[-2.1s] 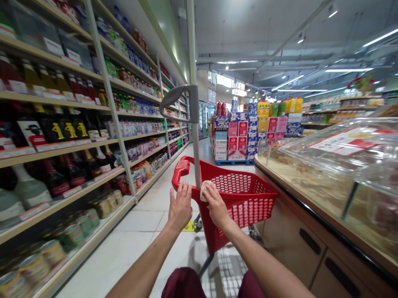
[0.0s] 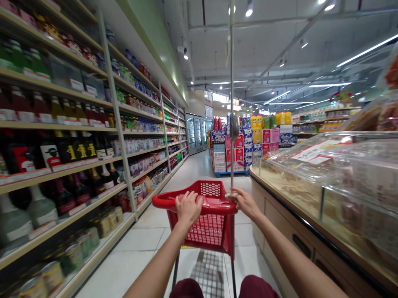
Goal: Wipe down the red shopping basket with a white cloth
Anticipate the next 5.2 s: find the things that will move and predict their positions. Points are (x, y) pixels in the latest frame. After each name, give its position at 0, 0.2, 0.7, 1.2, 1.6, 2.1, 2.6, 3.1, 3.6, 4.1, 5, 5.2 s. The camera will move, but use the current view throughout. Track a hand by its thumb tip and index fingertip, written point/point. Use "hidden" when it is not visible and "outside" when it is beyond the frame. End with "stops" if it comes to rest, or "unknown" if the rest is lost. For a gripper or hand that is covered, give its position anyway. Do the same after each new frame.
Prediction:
red shopping cart with flag pole: (203, 217) (205, 219) (218, 220) (218, 220) (211, 222) (212, 220) (212, 220) (212, 216) (213, 214) stops
white cloth: (231, 197) (213, 199) (225, 196) (225, 199) (205, 201) (201, 198) (207, 197) (228, 201) (221, 196) (197, 192) (221, 198) (203, 195)
left hand: (199, 197)/(199, 195) (207, 197)/(206, 195) (223, 197)/(225, 188) (227, 207)/(225, 197) (203, 200)/(207, 198) (204, 200)/(207, 194) (207, 198)/(210, 193) (220, 202)/(223, 195) (216, 197)/(219, 193) (203, 193)/(207, 190) (213, 197)/(216, 192) (206, 195)/(210, 191)
right hand: (238, 196)/(230, 189) (220, 201)/(209, 192) (227, 200)/(223, 184) (233, 190)/(234, 181) (229, 194)/(229, 185) (234, 195)/(232, 186) (234, 197)/(231, 186) (233, 200)/(229, 188) (231, 200)/(227, 189) (234, 199)/(229, 190) (230, 200)/(228, 188) (230, 200)/(228, 188)

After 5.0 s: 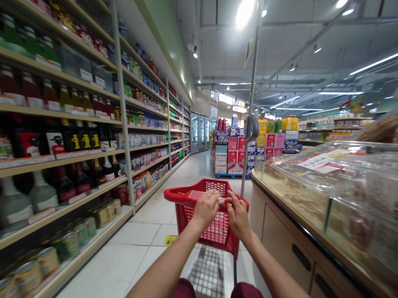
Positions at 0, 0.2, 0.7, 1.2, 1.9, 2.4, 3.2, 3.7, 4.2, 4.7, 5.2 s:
red shopping cart with flag pole: (208, 214) (209, 215) (211, 215) (210, 214) (216, 212) (214, 212) (202, 213) (200, 215) (199, 221) (200, 224) (199, 225)
white cloth: (220, 200) (201, 195) (203, 195) (214, 198) (214, 195) (216, 198) (227, 213) (232, 217) (233, 216) (270, 188) (259, 195)
left hand: (212, 199)/(215, 194) (205, 195)/(209, 191) (201, 195)/(205, 190) (206, 200)/(211, 194) (212, 196)/(210, 196) (217, 201)/(214, 202) (228, 208)/(230, 208) (228, 205)/(229, 208) (229, 205)/(233, 204) (212, 222)/(213, 216) (208, 223)/(208, 225)
right hand: (229, 203)/(227, 191) (229, 203)/(228, 190) (232, 203)/(231, 190) (233, 204)/(230, 192) (235, 193)/(231, 189) (232, 195)/(228, 189) (242, 200)/(236, 197) (254, 194)/(249, 189) (241, 218)/(241, 209) (266, 193)/(266, 186) (256, 203)/(250, 197)

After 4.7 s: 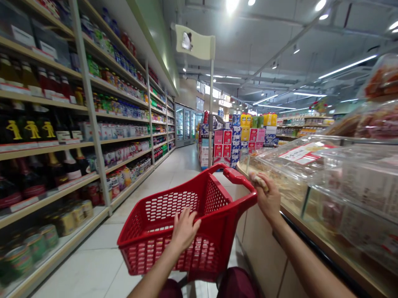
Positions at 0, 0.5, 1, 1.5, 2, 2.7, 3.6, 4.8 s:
red shopping cart with flag pole: (187, 223) (186, 224) (187, 220) (188, 220) (188, 216) (187, 215) (188, 216) (189, 213)
white cloth: (259, 181) (248, 189) (227, 220) (238, 196) (237, 190) (237, 195) (231, 209) (234, 199)
left hand: (200, 220)/(201, 214) (195, 222)/(195, 223) (193, 219)/(194, 217) (192, 217)/(194, 220) (194, 214)/(195, 217) (192, 212)/(194, 215) (175, 230)/(180, 213) (179, 232)/(182, 214)
right hand: (255, 187)/(255, 179) (244, 197)/(239, 191) (231, 234)/(224, 226) (244, 205)/(236, 197) (245, 196)/(237, 190) (239, 210)/(235, 200) (235, 219)/(229, 209) (238, 214)/(232, 204)

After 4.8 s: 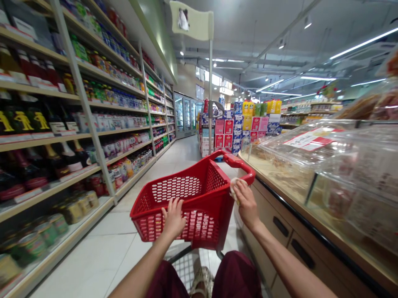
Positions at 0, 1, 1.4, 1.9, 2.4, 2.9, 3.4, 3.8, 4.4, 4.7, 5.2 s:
red shopping cart with flag pole: (190, 202) (193, 206) (194, 202) (193, 200) (192, 199) (190, 192) (191, 187) (198, 200) (209, 206) (212, 203) (214, 204)
white cloth: (234, 187) (217, 215) (209, 222) (187, 219) (149, 216) (172, 215) (180, 201) (180, 225) (197, 223) (202, 212) (211, 223)
left hand: (179, 220)/(182, 202) (185, 219)/(186, 202) (180, 224)/(185, 203) (157, 226)/(162, 207) (131, 232)/(142, 210) (161, 199)/(166, 197) (170, 198)/(172, 205) (165, 208)/(168, 214) (174, 216)/(178, 211) (176, 213)/(181, 208) (179, 212)/(183, 208)
right hand: (239, 202)/(233, 193) (218, 219)/(211, 212) (209, 228)/(202, 222) (188, 229)/(181, 223) (149, 228)/(143, 222) (168, 223)/(163, 219) (181, 211)/(175, 205) (180, 234)/(174, 228) (197, 238)/(191, 229) (206, 231)/(200, 222) (213, 234)/(206, 227)

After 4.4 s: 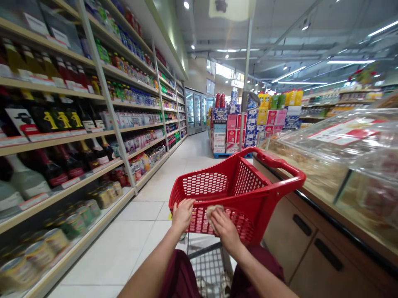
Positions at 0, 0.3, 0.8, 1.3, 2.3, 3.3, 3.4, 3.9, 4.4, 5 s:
white cloth: (214, 213) (218, 203) (227, 214) (239, 223) (278, 183) (261, 188) (258, 185) (268, 181) (248, 187) (227, 194)
left hand: (192, 205)/(195, 201) (194, 202)/(198, 199) (196, 201)/(199, 198) (194, 202)/(198, 198) (203, 211)/(207, 196) (202, 212)/(207, 196) (202, 212)/(207, 196) (203, 213)/(208, 196) stops
right hand: (215, 226)/(209, 218) (223, 220)/(217, 211) (230, 224)/(223, 217) (243, 228)/(235, 219) (282, 195)/(276, 183) (269, 194)/(259, 187) (268, 193)/(260, 186) (271, 192)/(262, 182) (252, 194)/(243, 186) (235, 199)/(227, 193)

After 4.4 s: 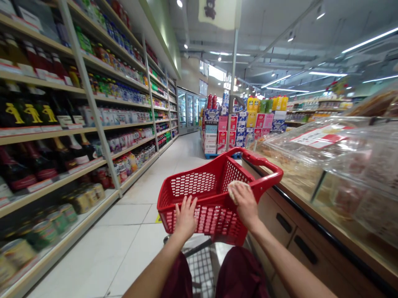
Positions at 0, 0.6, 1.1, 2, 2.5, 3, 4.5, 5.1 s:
white cloth: (235, 189) (214, 196) (221, 193) (164, 209) (193, 201) (233, 189) (243, 200) (223, 214)
left hand: (191, 219)/(196, 199) (189, 219)/(195, 200) (182, 218)/(185, 201) (152, 224)/(160, 207) (162, 221)/(164, 205) (186, 221)/(193, 202) (193, 222)/(198, 202) (184, 224)/(187, 203)
right hand: (238, 196)/(230, 187) (223, 201)/(215, 195) (226, 200)/(217, 192) (167, 216)/(162, 210) (196, 207)/(190, 201) (237, 199)/(227, 190) (250, 215)/(242, 202) (226, 217)/(220, 208)

